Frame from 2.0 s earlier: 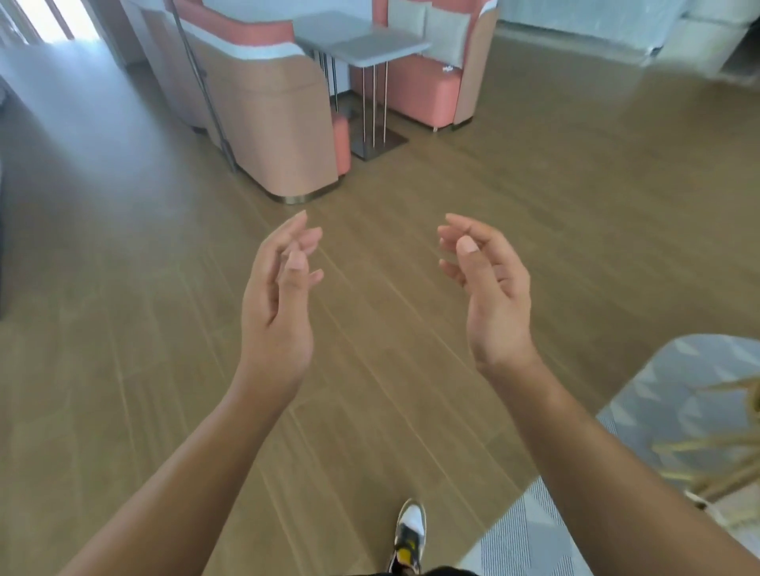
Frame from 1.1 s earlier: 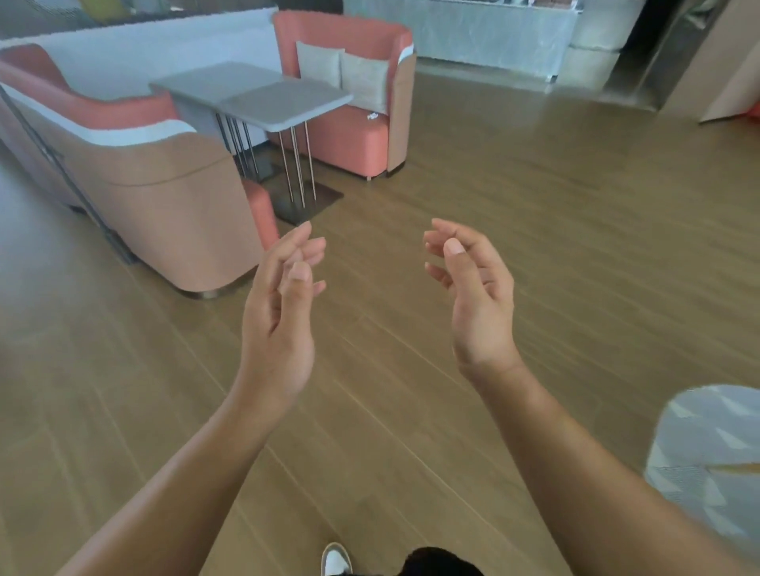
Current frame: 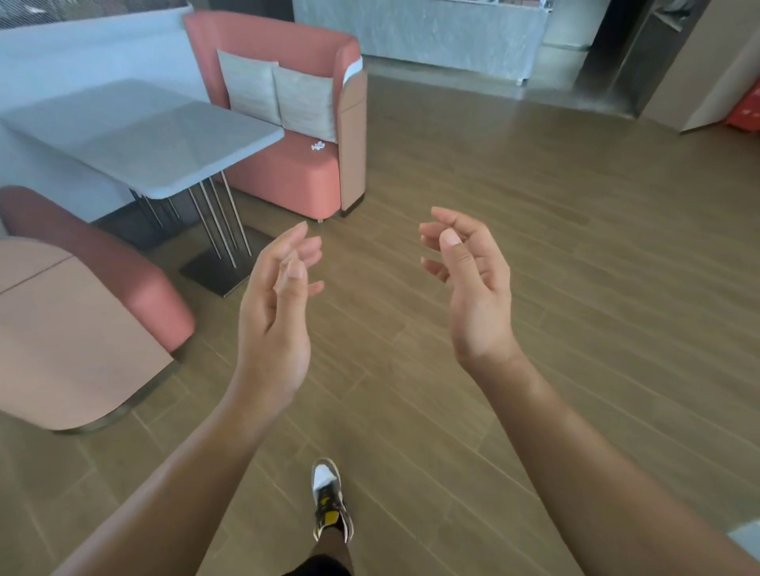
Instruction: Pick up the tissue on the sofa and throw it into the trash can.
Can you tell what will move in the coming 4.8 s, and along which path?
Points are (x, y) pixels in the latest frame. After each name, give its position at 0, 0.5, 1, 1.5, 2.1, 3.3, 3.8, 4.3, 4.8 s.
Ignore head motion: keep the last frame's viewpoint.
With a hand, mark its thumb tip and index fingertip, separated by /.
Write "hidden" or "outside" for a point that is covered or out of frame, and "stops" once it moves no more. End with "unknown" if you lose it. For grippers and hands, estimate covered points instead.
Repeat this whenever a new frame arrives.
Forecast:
crumpled white tissue: (318, 146) (318, 146) (318, 146) (318, 146) (318, 146) (318, 146) (317, 152) (296, 117) (254, 63)
left hand: (290, 257)/(303, 223) (273, 91)/(283, 81) (297, 54)/(302, 50) (300, 26)/(302, 24) (272, 11)/(275, 9) (287, 87)/(285, 89) (289, 101)/(287, 104) (277, 85)/(275, 88) (244, 52)/(239, 54)
right hand: (446, 236)/(432, 217) (362, 92)/(358, 87) (356, 61)/(354, 65) (347, 27)/(344, 30) (312, 13)/(310, 14) (308, 124)/(312, 126) (315, 151)/(317, 148) (296, 114)/(293, 112) (250, 59)/(248, 56)

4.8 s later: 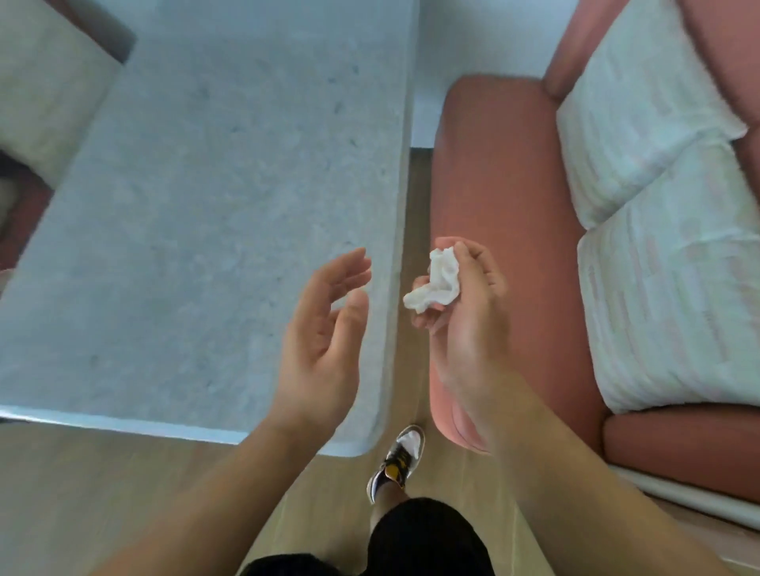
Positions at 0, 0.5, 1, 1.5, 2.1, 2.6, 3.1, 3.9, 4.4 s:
crumpled white tissue: (437, 283) outside hidden hidden hidden hidden hidden hidden hidden
right hand: (450, 251)/(436, 250) outside unknown

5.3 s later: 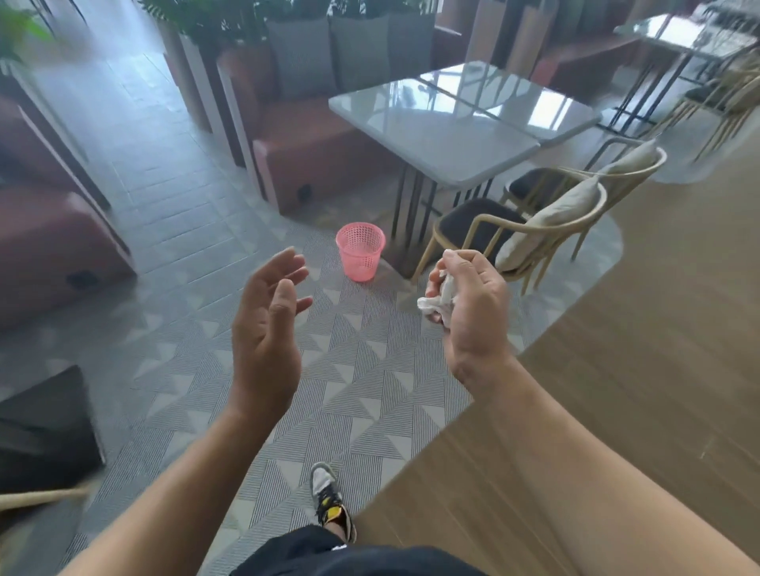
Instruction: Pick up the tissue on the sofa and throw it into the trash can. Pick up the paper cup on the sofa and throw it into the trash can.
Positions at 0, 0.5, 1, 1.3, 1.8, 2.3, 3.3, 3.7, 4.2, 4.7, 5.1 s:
crumpled white tissue: (441, 303) (361, 144) (376, 87) (380, 80) (370, 152) (360, 208) (352, 202) (352, 202) hidden hidden hidden
left hand: (282, 281)/(293, 253) (270, 119)/(280, 107) (324, 74)/(329, 70) (338, 75)/(342, 75) (349, 144)/(353, 139) (344, 197)/(348, 195) (349, 188)/(352, 185) (354, 160)/(358, 160) (379, 97)/(386, 92) (439, 77)/(452, 73) (533, 81)/(556, 85)
right hand: (445, 256)/(443, 270) (378, 141)/(372, 144) (382, 95)/(378, 94) (385, 94)/(381, 90) (376, 166)/(375, 166) (365, 219)/(364, 218) (372, 208)/(369, 215) (372, 167)/(372, 169) (412, 103)/(414, 105) (484, 92)/(490, 96) (576, 132)/(587, 134)

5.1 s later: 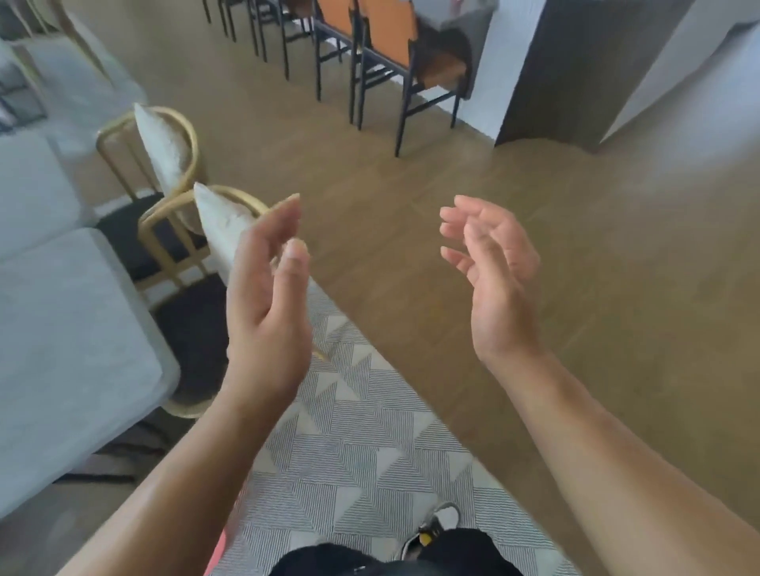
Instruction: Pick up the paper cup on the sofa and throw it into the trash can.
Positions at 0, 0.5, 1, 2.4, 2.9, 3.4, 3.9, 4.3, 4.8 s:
left hand: (289, 243)/(296, 204) (756, 151)/(743, 120) outside outside outside outside outside outside outside
right hand: (472, 222)/(457, 206) outside outside outside outside outside outside outside outside

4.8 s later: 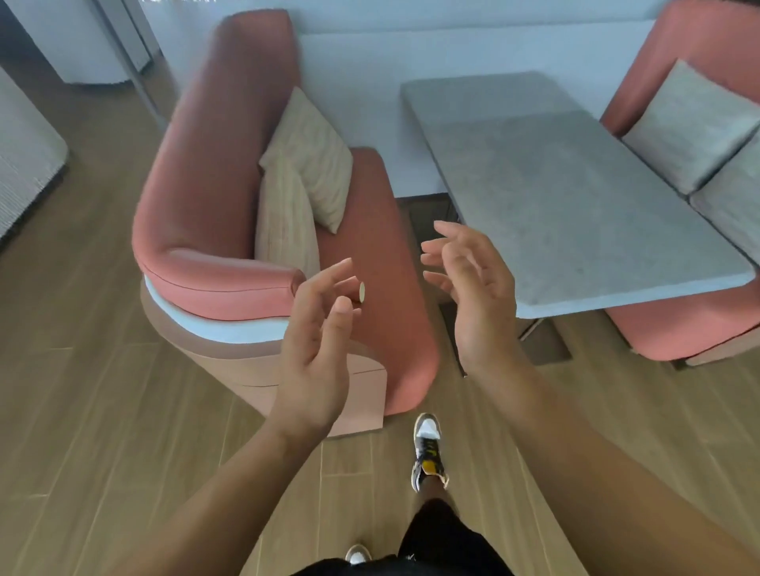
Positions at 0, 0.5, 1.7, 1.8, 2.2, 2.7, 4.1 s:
red paper cup: (356, 292) (356, 292) (352, 293) (358, 290) (363, 258) (327, 213) hidden
left hand: (337, 294)/(349, 263) (352, 202)/(349, 196) (344, 246)/(339, 243) (341, 246)/(335, 242) (328, 224)/(319, 218) (253, 233)/(238, 214) unknown
right hand: (450, 245)/(436, 228) (385, 203)/(383, 197) (358, 296)/(354, 282) (361, 296)/(361, 281) (360, 257)/(365, 244) (332, 207)/(324, 200) unknown

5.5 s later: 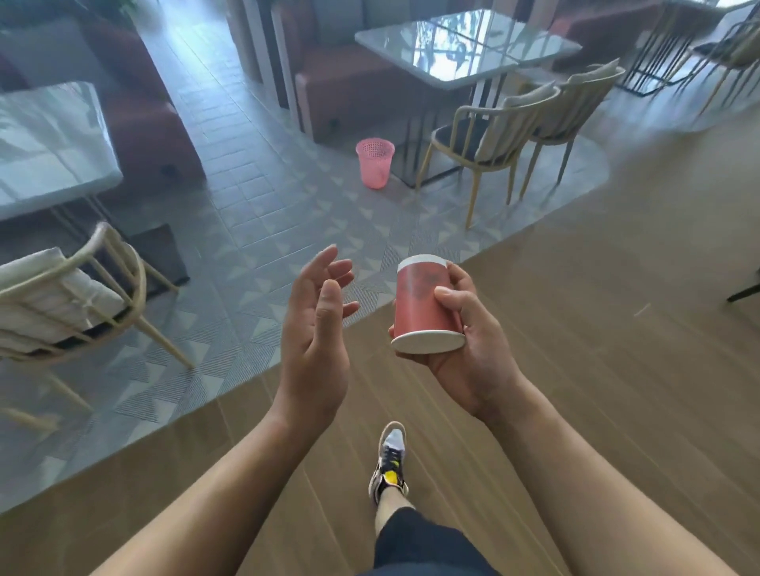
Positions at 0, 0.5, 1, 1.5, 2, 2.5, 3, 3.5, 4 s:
red paper cup: (426, 304) (373, 117) (328, 59) (330, 42) outside outside (371, 12) (376, 98) (376, 147)
left hand: (327, 281)/(336, 249) (285, 91)/(289, 81) (257, 24)/(264, 22) (276, 0)/(283, 1) outside outside outside (356, 62)/(358, 66) (360, 115)/(362, 114)
right hand: (429, 297)/(426, 266) (375, 105)/(375, 95) (329, 49)/(331, 43) (331, 35)/(334, 31) outside outside (370, 5)/(378, 12) (374, 94)/(382, 96) (375, 143)/(383, 148)

